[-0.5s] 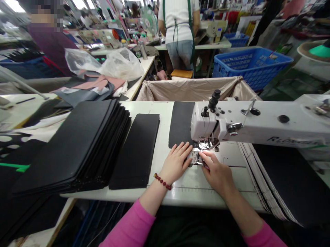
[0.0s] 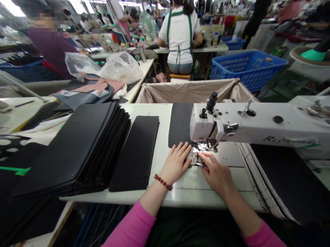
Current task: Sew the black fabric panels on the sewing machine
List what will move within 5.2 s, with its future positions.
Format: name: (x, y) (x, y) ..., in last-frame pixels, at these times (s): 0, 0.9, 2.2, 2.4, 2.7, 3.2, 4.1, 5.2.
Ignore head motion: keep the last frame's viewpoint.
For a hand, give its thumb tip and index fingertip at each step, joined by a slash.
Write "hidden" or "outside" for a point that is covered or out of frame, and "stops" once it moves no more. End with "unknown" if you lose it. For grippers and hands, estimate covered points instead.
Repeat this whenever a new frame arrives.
black fabric panel: (182, 126) (182, 126) (167, 220) (166, 187) (172, 181) (173, 178) (173, 176) outside
thread snips: (203, 163) (203, 164) (200, 184) (216, 204) (253, 224) (233, 211) (219, 207) (297, 212)
left hand: (192, 160)/(193, 147) (192, 159)/(194, 147) outside (117, 201)/(135, 196) (202, 205)/(206, 187) (213, 202)/(214, 199) (212, 208)/(211, 209) (142, 203)/(143, 202)
right hand: (205, 166)/(200, 154) (206, 166)/(200, 154) (205, 188)/(196, 176) (219, 206)/(208, 191) (244, 218)/(237, 212) (232, 214)/(233, 216) (222, 211)/(223, 216) (282, 214)/(271, 210)

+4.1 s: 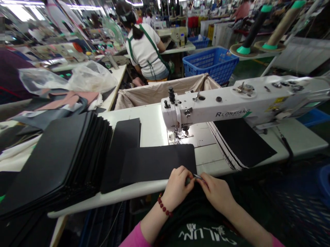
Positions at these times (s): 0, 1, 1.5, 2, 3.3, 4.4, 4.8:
black fabric panel: (157, 163) (181, 198) (111, 175) (49, 155) stops
black fabric panel: (242, 141) (242, 141) (242, 141) (245, 141) (171, 181) (171, 179) (171, 177)
thread snips: (199, 178) (236, 158) (240, 163) (259, 170) (182, 149) stops
left hand: (192, 179)/(192, 180) (128, 184)/(130, 186) unknown
right hand: (201, 180)/(203, 184) (227, 161)/(224, 163) (242, 166)/(237, 153) (261, 176)/(254, 162) (184, 150)/(178, 142) stops

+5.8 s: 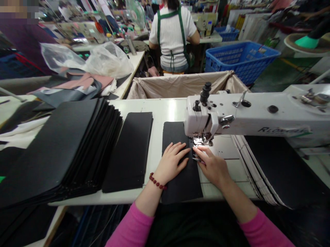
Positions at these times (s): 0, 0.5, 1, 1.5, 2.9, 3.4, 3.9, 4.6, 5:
black fabric panel: (181, 158) (179, 145) (178, 134) (176, 125) (175, 120) (175, 177) (174, 182) (176, 182) (173, 179)
thread snips: (199, 159) (198, 159) (198, 160) (199, 159) (200, 158) (204, 160) (188, 174) (223, 216) (251, 221)
left hand: (187, 159)/(191, 150) (186, 158)/(191, 150) (185, 158)/(190, 150) (185, 156)/(189, 148) (186, 155)/(184, 139) (185, 218)/(195, 194) (181, 232)/(194, 206) (125, 194)/(146, 187) (218, 201)/(224, 194)
right hand: (200, 159)/(195, 148) (201, 160)/(195, 148) (201, 160)/(195, 148) (202, 160)/(195, 149) (202, 160)/(196, 150) (204, 161)/(198, 152) (193, 175)/(184, 163) (223, 214)/(212, 199) (243, 214)/(235, 211)

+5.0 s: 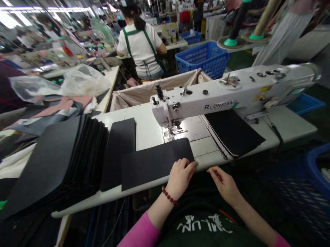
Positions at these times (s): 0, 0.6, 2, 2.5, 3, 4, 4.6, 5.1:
black fabric panel: (156, 163) (156, 164) (172, 184) (110, 172) (48, 160) stops
black fabric panel: (234, 132) (234, 132) (234, 132) (234, 132) (209, 146) (159, 177) (166, 172) (166, 171)
thread snips: (218, 176) (199, 169) (210, 146) hidden hidden (173, 143) stops
left hand: (194, 170)/(198, 164) (190, 167)/(191, 169) (116, 178)/(122, 179) unknown
right hand: (211, 173)/(208, 174) (198, 171)/(200, 172) (204, 152)/(204, 155) unknown

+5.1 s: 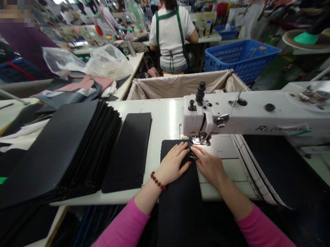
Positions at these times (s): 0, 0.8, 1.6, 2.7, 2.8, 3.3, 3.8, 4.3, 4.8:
black fabric panel: (180, 189) (179, 190) (180, 181) (178, 152) (178, 149) (176, 138) (175, 128) (174, 122) (174, 122)
left hand: (189, 163)/(192, 151) (189, 164)/(191, 152) (187, 160)/(191, 151) (185, 159)/(189, 150) (185, 159)/(189, 150) (183, 157)/(188, 149) (183, 157)/(188, 148) (184, 154)/(187, 142) (184, 154)/(186, 141)

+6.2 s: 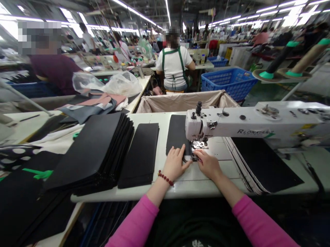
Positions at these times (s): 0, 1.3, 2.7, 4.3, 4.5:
black fabric panel: (177, 135) (174, 175) (179, 184) (82, 148) (82, 151)
thread snips: (197, 158) (231, 198) (230, 189) hidden (290, 209)
left hand: (191, 162)/(186, 146) (210, 189)/(212, 188) (143, 198)/(148, 192) (92, 173)/(96, 162) (113, 172)/(116, 159)
right hand: (200, 159)/(194, 152) (228, 198)/(228, 197) (225, 190)/(220, 188) unknown

